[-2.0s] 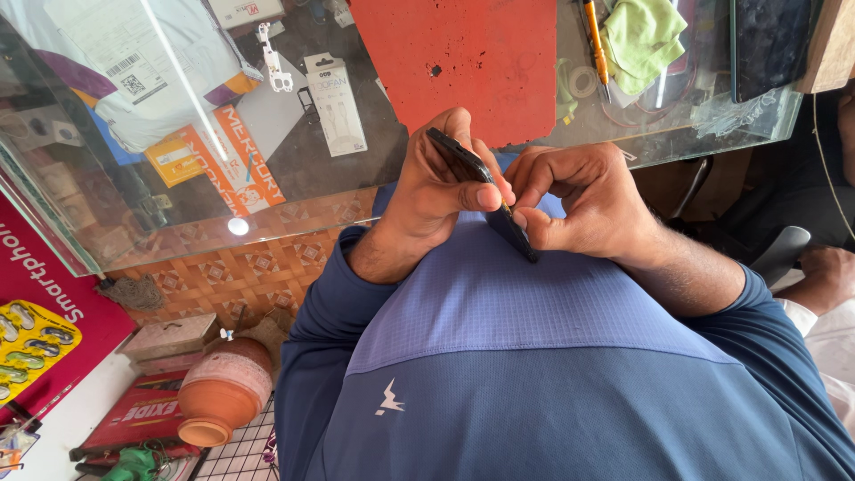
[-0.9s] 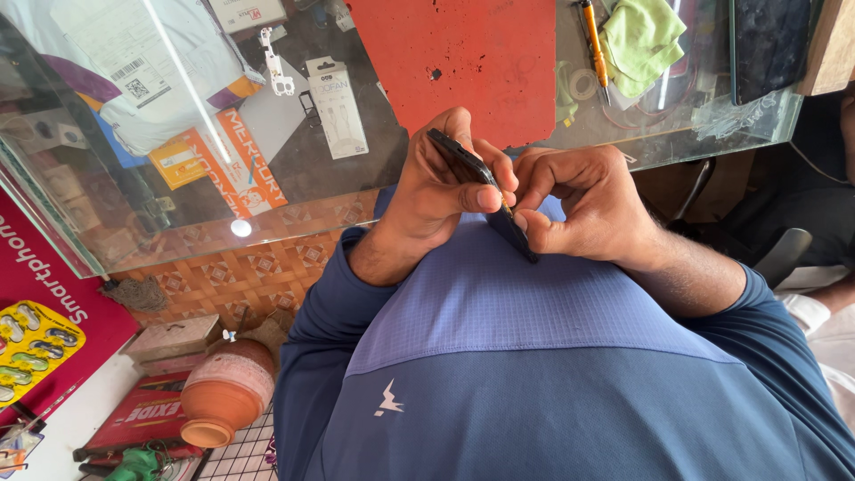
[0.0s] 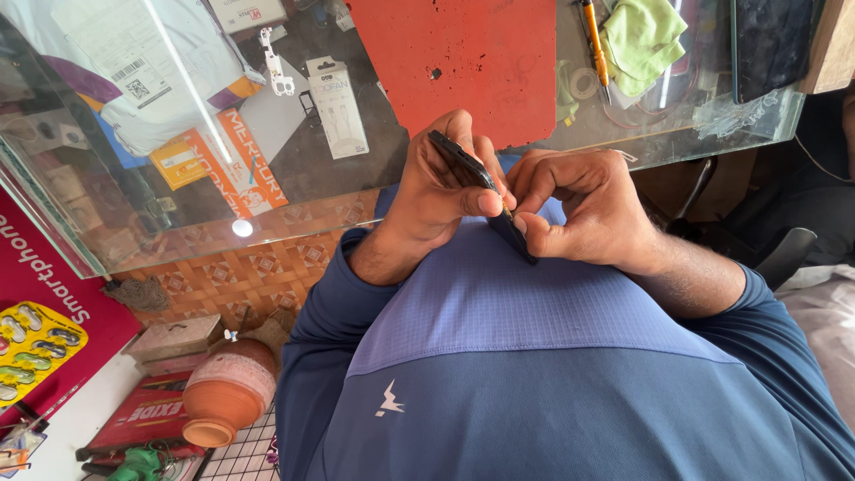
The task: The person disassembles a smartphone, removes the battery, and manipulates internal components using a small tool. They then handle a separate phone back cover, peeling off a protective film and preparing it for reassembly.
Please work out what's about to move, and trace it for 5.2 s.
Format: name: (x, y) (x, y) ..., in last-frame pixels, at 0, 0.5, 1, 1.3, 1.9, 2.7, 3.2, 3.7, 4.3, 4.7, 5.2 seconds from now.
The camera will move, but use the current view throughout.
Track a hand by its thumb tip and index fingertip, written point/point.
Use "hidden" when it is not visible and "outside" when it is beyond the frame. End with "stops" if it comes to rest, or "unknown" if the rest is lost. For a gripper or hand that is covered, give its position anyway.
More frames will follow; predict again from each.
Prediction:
opened smartphone with exposed battery: (488, 196) (486, 196) (487, 195) (489, 196) (490, 181) (491, 177) (477, 169) (476, 210) (475, 207) (472, 169) (492, 161)
left hand: (495, 205)/(460, 164) (493, 205)/(458, 164) (496, 201)/(458, 162) (495, 180)/(455, 152) (496, 147)/(459, 133) (499, 142)/(460, 127) (488, 200)/(465, 148) (460, 251)/(460, 178) (457, 251)/(459, 172) (487, 177)/(458, 141) (486, 145)/(453, 121)
right hand: (520, 223)/(525, 220) (520, 223)/(525, 220) (520, 221)/(525, 218) (520, 208)/(529, 208) (523, 183)/(537, 190) (524, 179)/(540, 184) (520, 214)/(529, 205) (509, 246)/(530, 236) (510, 244)/(526, 235) (514, 210)/(524, 199) (520, 173)/(524, 173)

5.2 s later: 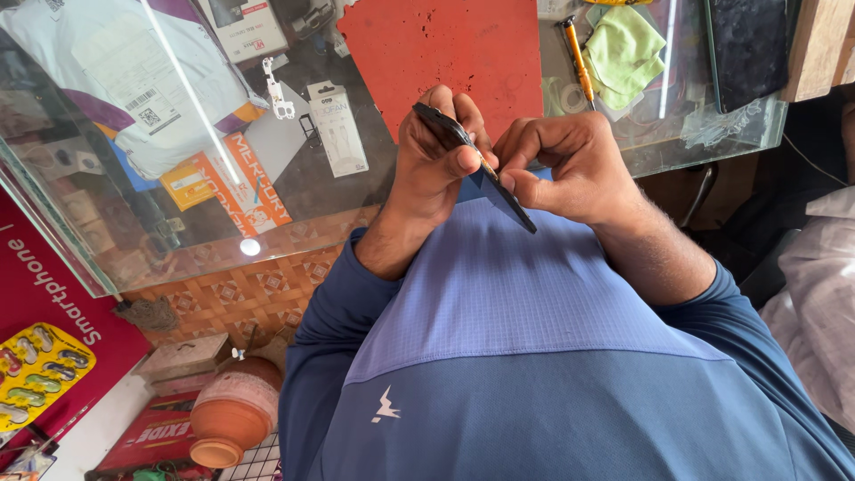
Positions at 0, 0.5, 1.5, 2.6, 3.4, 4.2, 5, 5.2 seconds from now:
opened smartphone with exposed battery: (482, 171) (483, 171) (482, 170) (458, 213) (473, 231) (503, 214) (480, 133) (478, 125)
left hand: (474, 156)/(444, 134) (478, 154)/(445, 133) (476, 151)/(443, 130) (379, 240)/(430, 172) (416, 248)/(416, 164) (483, 266)/(463, 223) (467, 143)/(437, 121) (462, 133)/(434, 115)
right hand: (510, 181)/(514, 181) (513, 177)/(514, 178) (509, 176)/(516, 177) (501, 228)/(484, 209) (512, 226)/(477, 219) (552, 227)/(515, 209) (509, 120)/(488, 125) (509, 104)/(501, 106)

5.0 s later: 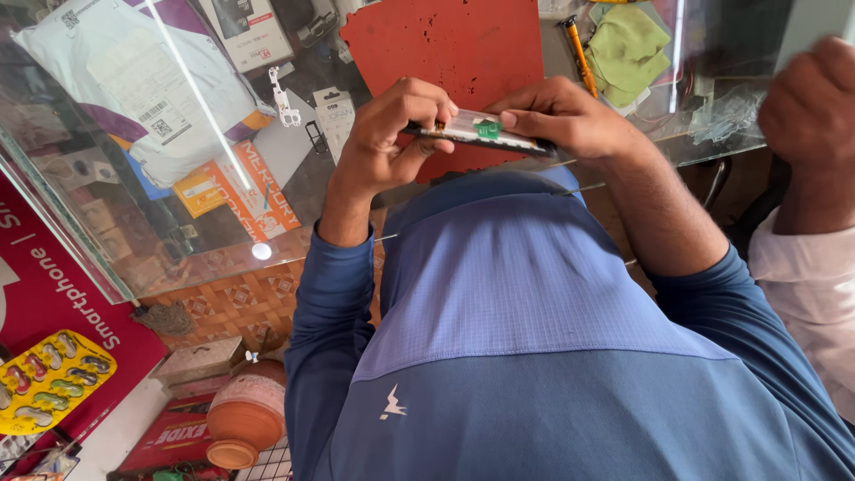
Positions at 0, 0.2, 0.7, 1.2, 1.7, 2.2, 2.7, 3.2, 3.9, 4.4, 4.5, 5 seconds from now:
opened smartphone with exposed battery: (476, 134) (474, 125) (458, 114) stops
left hand: (462, 143)/(432, 123) (458, 134)/(430, 117) (459, 120)/(439, 105) stops
right hand: (505, 119)/(486, 124) (504, 104)/(497, 105) (476, 105)/(479, 107) (476, 105)/(485, 111) (476, 108)/(488, 113) stops

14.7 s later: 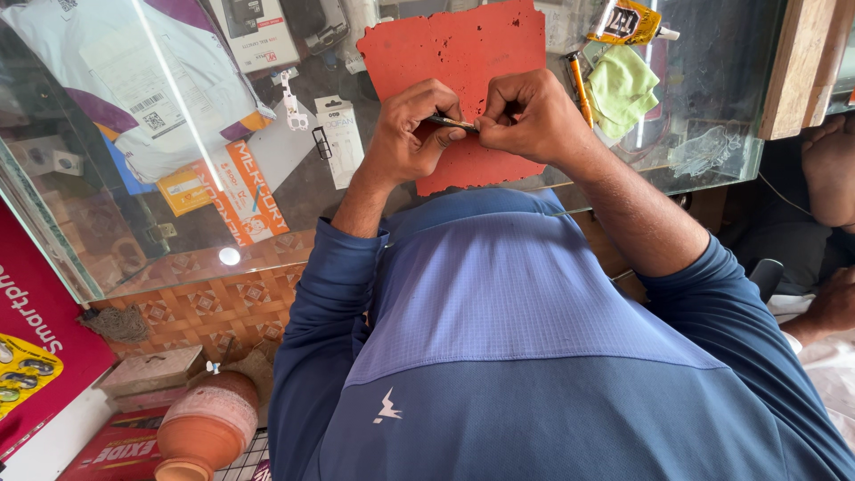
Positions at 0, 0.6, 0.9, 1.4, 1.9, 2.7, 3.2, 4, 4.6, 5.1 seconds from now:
opened smartphone with exposed battery: (468, 126) (468, 125) (468, 125) (467, 126) (465, 123) (482, 140) (514, 68) (558, 73) stops
small white plastic phone bracket: (290, 102) (290, 102) (290, 102) (290, 102) (290, 102) (290, 102) (290, 102) (329, 80) (374, 113) (459, 115)
small black SIM tray: (322, 143) (322, 143) (322, 143) (322, 143) (322, 143) (322, 143) (322, 143) (322, 143) (451, 114) (468, 146)
left hand: (471, 132)/(454, 121) (471, 131)/(453, 120) (471, 132)/(454, 121) (471, 131)/(453, 120) (469, 129)/(451, 118) (468, 142)/(455, 126) (344, 105)/(309, 79) (329, 83)/(323, 95) (362, 104)/(366, 107) (379, 117)/(381, 112)
right hand: (485, 128)/(502, 131) (486, 127)/(503, 131) (484, 128)/(502, 131) (484, 127)/(501, 130) (481, 125)/(498, 128) (497, 159)/(498, 126) (536, 91)/(537, 72) (390, 147)/(391, 104) (432, 101)/(436, 91) (459, 107)/(454, 109)

